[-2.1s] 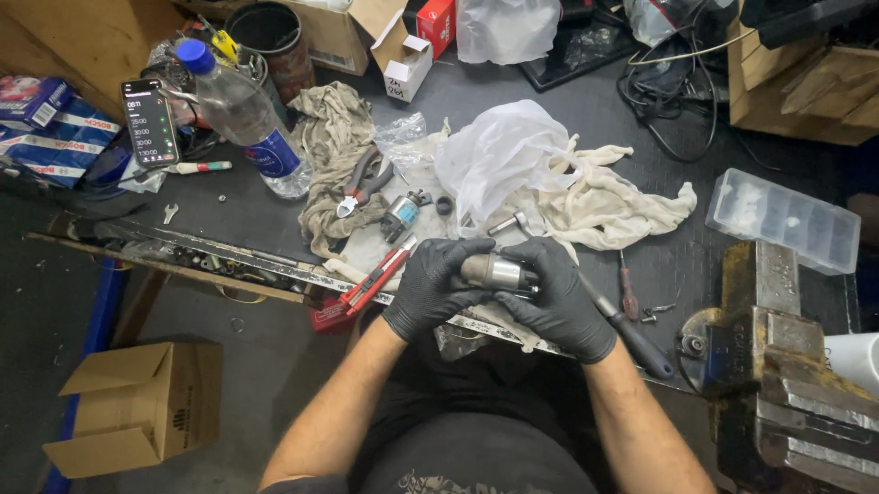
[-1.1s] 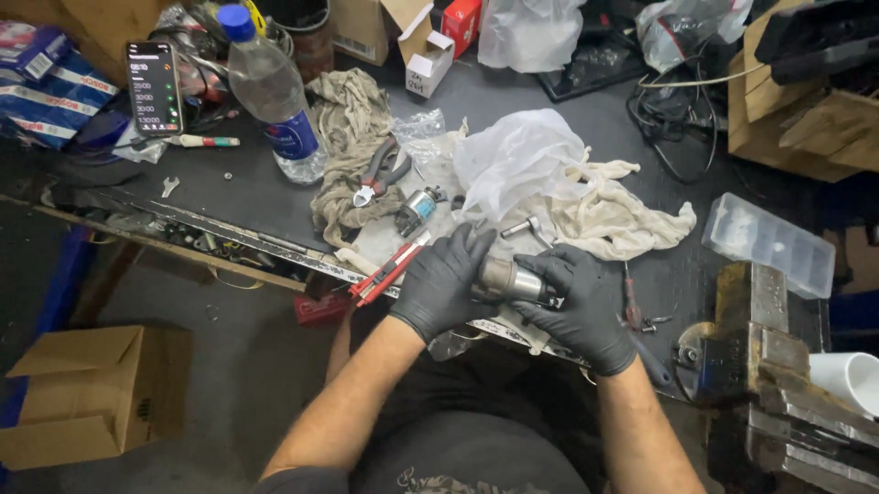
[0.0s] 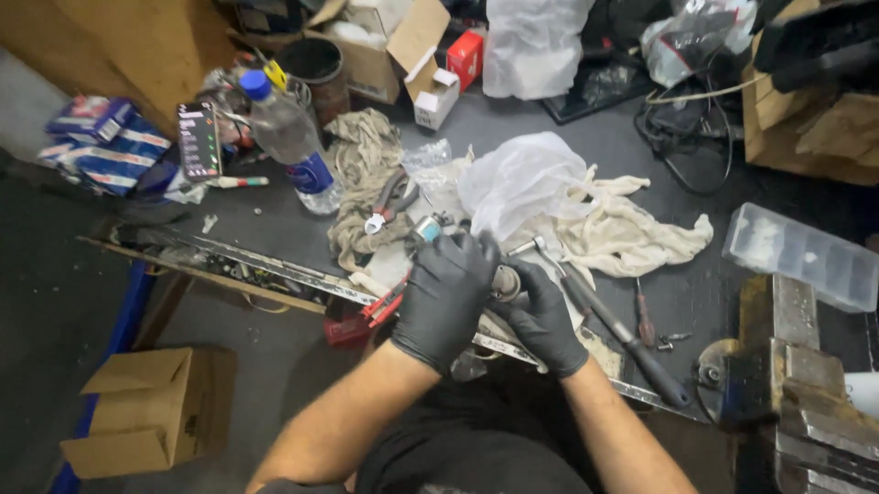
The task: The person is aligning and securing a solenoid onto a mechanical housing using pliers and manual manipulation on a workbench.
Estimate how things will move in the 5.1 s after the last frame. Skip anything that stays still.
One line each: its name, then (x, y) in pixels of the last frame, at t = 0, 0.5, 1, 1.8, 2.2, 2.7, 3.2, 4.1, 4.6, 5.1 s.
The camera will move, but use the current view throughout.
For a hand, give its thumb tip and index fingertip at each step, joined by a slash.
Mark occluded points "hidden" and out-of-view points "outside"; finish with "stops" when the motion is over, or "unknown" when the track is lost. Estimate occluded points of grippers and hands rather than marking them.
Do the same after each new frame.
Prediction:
starter motor housing with solenoid: (503, 284) (485, 278) (484, 277) (514, 282) stops
left hand: (466, 267)/(477, 237) (487, 317)/(468, 250) (429, 200)/(435, 201) (495, 268)/(508, 266) (521, 297)/(524, 299) (526, 290)/(519, 293) (511, 298)/(513, 294) (514, 290)/(516, 293) stops
right hand: (480, 303)/(498, 261) (493, 300)/(512, 257) (489, 298)/(511, 259) (493, 296)/(511, 260) (495, 298)/(511, 260) (494, 300)/(510, 261) (493, 296)/(510, 258) (498, 301)/(517, 265) (498, 302)/(512, 266) (500, 303)/(508, 261)

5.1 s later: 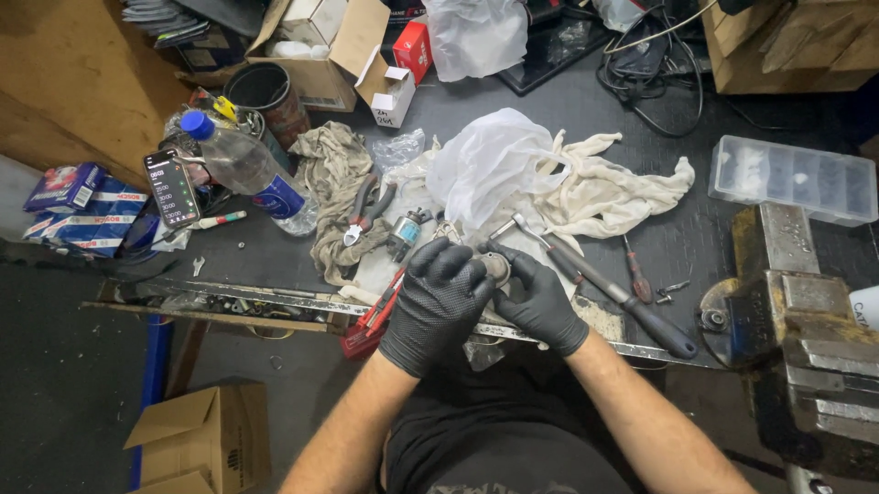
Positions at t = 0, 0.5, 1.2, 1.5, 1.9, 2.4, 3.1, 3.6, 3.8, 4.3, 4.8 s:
starter motor housing with solenoid: (494, 269) (494, 268) (491, 269) (475, 271) (468, 270) (460, 270) (446, 273) (453, 270) stops
left hand: (490, 275)/(489, 285) (484, 273)/(484, 285) (489, 269)/(482, 289) (477, 274)/(469, 291) (470, 280)/(464, 299) (466, 285)/(462, 298) (449, 296)/(443, 302) (455, 289)/(451, 302) (458, 289)/(454, 299) (458, 274)/(458, 289) (381, 192)/(382, 185)
right hand: (485, 292)/(484, 248) (482, 290)/(493, 253) (480, 292)/(494, 257) (471, 297)/(479, 252) (469, 293)/(478, 252) (466, 290)/(484, 257) (465, 297)/(464, 259) (460, 292)/(472, 253) (462, 292)/(466, 255) (463, 296)/(470, 250) (480, 289)/(484, 250)

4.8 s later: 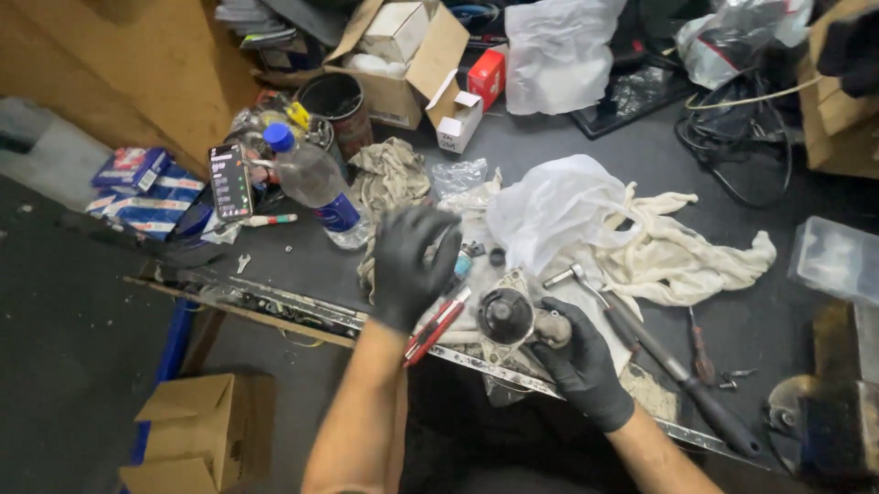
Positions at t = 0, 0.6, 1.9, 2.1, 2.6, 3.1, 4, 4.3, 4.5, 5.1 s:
starter motor housing with solenoid: (516, 318) (524, 323) (517, 319) (517, 323) (512, 324) (543, 337) (548, 332) (545, 331) (547, 332) (506, 323)
white plastic carrier bag: (559, 209) (562, 203) (624, 187) stops
left hand: (457, 231)/(457, 223) (544, 206)/(511, 187) (543, 245)/(545, 245) (541, 247)/(537, 242) (521, 221)/(526, 211) (547, 304)/(543, 308) (529, 313)/(535, 310) (520, 314)/(529, 307) (522, 310)/(527, 312) (468, 226)/(464, 221)

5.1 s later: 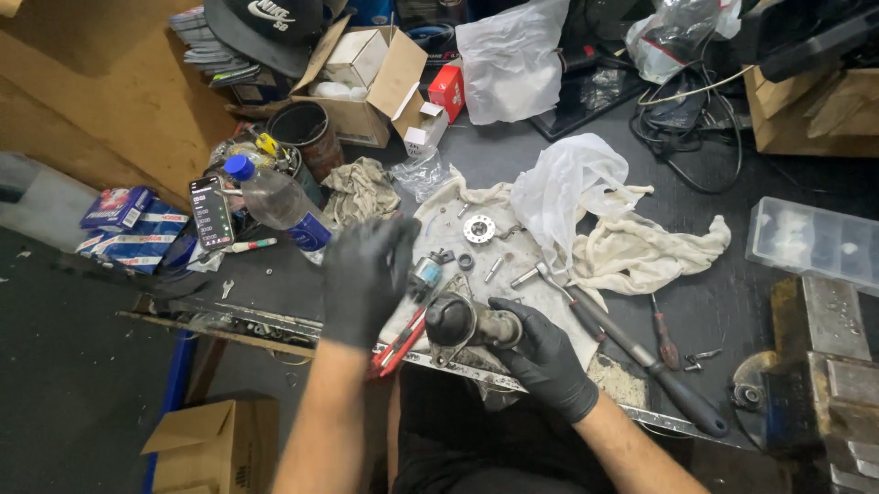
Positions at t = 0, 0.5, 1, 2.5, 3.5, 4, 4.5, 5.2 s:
starter motor housing with solenoid: (466, 324) (467, 323) (470, 321) (510, 326) stops
left hand: (415, 235)/(413, 231) (472, 203)/(462, 201) (436, 220)/(430, 198) (501, 306)/(487, 307) (498, 317)/(509, 298) (502, 312)/(494, 310) (493, 309)/(505, 287) (504, 331)/(511, 305)

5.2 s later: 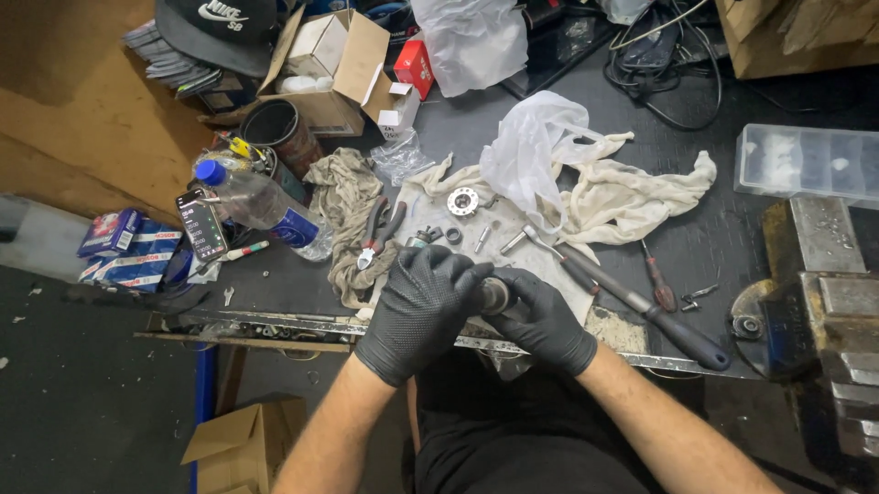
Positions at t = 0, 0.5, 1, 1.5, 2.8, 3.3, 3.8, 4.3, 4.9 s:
left hand: (483, 301)/(485, 274) (485, 299)/(492, 279) (484, 288)/(492, 259) (490, 288)/(499, 268) (490, 288)/(477, 274) (490, 284)/(469, 283) (491, 274)/(472, 281) (489, 279)/(470, 280) (488, 285)/(471, 280)

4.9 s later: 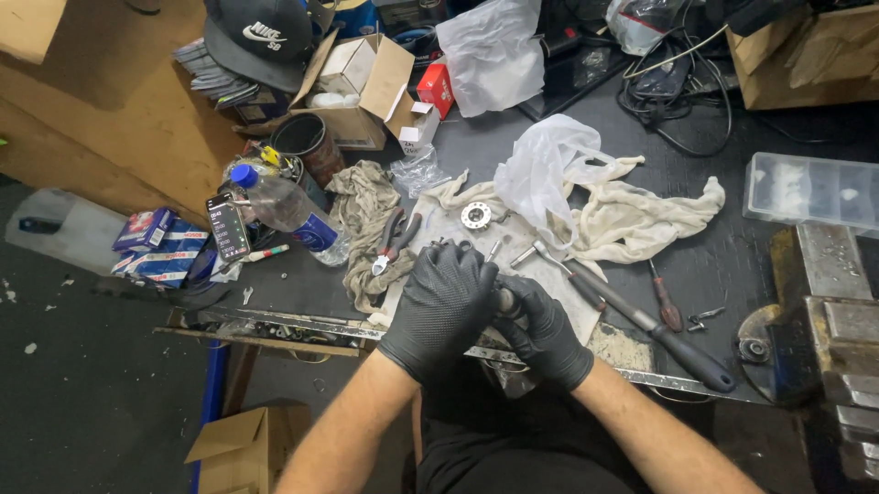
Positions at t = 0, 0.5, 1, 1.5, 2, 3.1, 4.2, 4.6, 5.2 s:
left hand: (496, 289)/(481, 284) (493, 289)/(473, 281) (490, 292)/(486, 284) (489, 317)/(478, 315) (489, 322)/(483, 320) (488, 308)/(481, 310) (477, 294)/(465, 306) (488, 300)/(477, 306) (483, 291)/(469, 298)

